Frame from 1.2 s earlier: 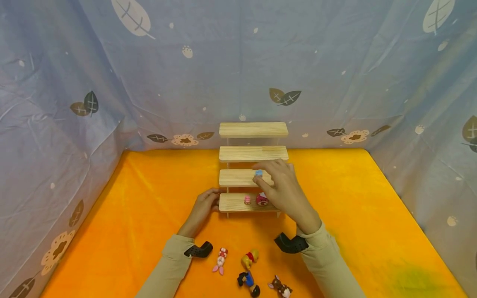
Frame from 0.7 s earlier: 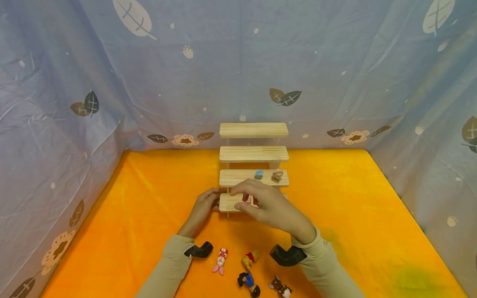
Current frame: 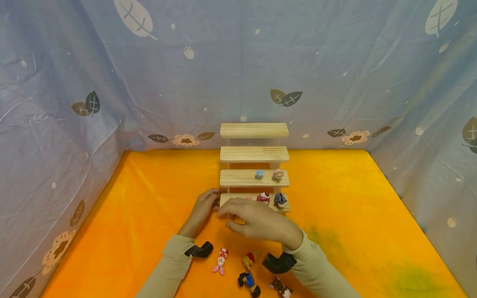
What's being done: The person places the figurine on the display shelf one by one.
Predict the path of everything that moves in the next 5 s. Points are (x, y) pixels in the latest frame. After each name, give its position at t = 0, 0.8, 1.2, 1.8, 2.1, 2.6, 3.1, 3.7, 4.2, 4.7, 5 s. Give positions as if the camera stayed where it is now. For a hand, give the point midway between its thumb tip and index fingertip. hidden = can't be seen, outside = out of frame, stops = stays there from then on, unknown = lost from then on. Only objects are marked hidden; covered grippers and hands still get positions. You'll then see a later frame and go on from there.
pink Piglet figurine: (221, 260) (221, 260) (221, 260) (222, 260) (222, 259) (223, 247) (218, 236) (221, 214) (220, 212) (228, 198) (229, 199)
right hand: (221, 224) (218, 249) (219, 256) (223, 259) (227, 259) (227, 248) (221, 238) (221, 217) (219, 214) (224, 198) (228, 200)

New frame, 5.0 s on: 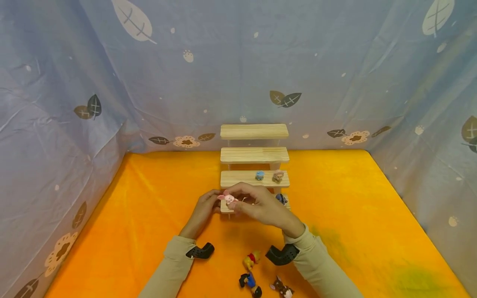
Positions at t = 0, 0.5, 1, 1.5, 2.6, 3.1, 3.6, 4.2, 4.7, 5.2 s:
pink Piglet figurine: (229, 199) (238, 182) (234, 171) (239, 164) (241, 168) (241, 171) stops
right hand: (228, 200) (236, 185) (235, 172) (239, 163) (238, 166) (239, 170) (240, 170) (240, 172) (243, 164) (244, 178)

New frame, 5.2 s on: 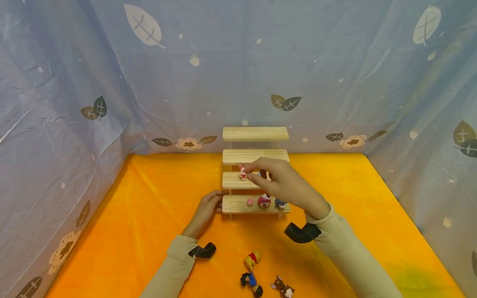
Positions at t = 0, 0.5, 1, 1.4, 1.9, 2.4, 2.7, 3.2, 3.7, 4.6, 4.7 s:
yellow Winnie the Pooh figurine: (253, 259) (253, 259) (253, 259) (253, 259) (253, 259) (252, 260) (253, 257) (251, 255) (251, 241) (255, 230) (255, 230)
right hand: (247, 177) (249, 208) (249, 231) (250, 247) (249, 261) (250, 265) (251, 263) (250, 260) (250, 245) (254, 231) (255, 230)

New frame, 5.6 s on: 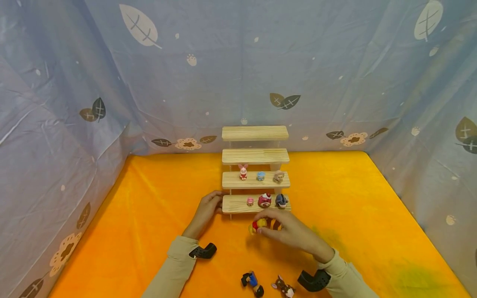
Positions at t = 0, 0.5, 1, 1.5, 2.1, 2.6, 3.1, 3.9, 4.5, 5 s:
yellow Winnie the Pooh figurine: (258, 225) (258, 220) (263, 209) (268, 195) (274, 174) (278, 161) (281, 148) (280, 138) (279, 139) (277, 144)
right hand: (257, 227) (259, 220) (264, 206) (268, 192) (275, 173) (280, 160) (282, 145) (281, 135) (280, 137) (277, 142)

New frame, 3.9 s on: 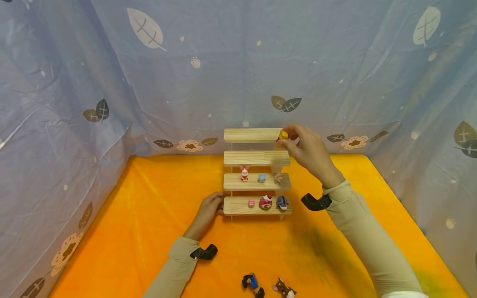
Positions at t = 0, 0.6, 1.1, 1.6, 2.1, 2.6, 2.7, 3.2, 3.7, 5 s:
yellow Winnie the Pooh figurine: (282, 139) (280, 141) (278, 145) (278, 148) stops
right hand: (283, 137) (281, 138) (278, 143) (279, 145) (279, 147) (279, 147) (280, 147) (280, 146) (282, 146) (263, 217)

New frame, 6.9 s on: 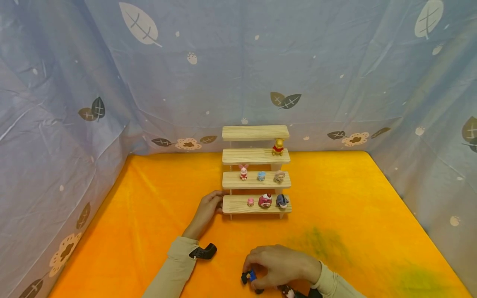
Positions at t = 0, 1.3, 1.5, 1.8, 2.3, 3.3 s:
black-haired figurine in blue shirt: (252, 278) (250, 252) (253, 246) (254, 238) (253, 239) (259, 222)
right hand: (249, 282) (249, 256) (250, 249) (253, 238) (253, 240) (260, 218)

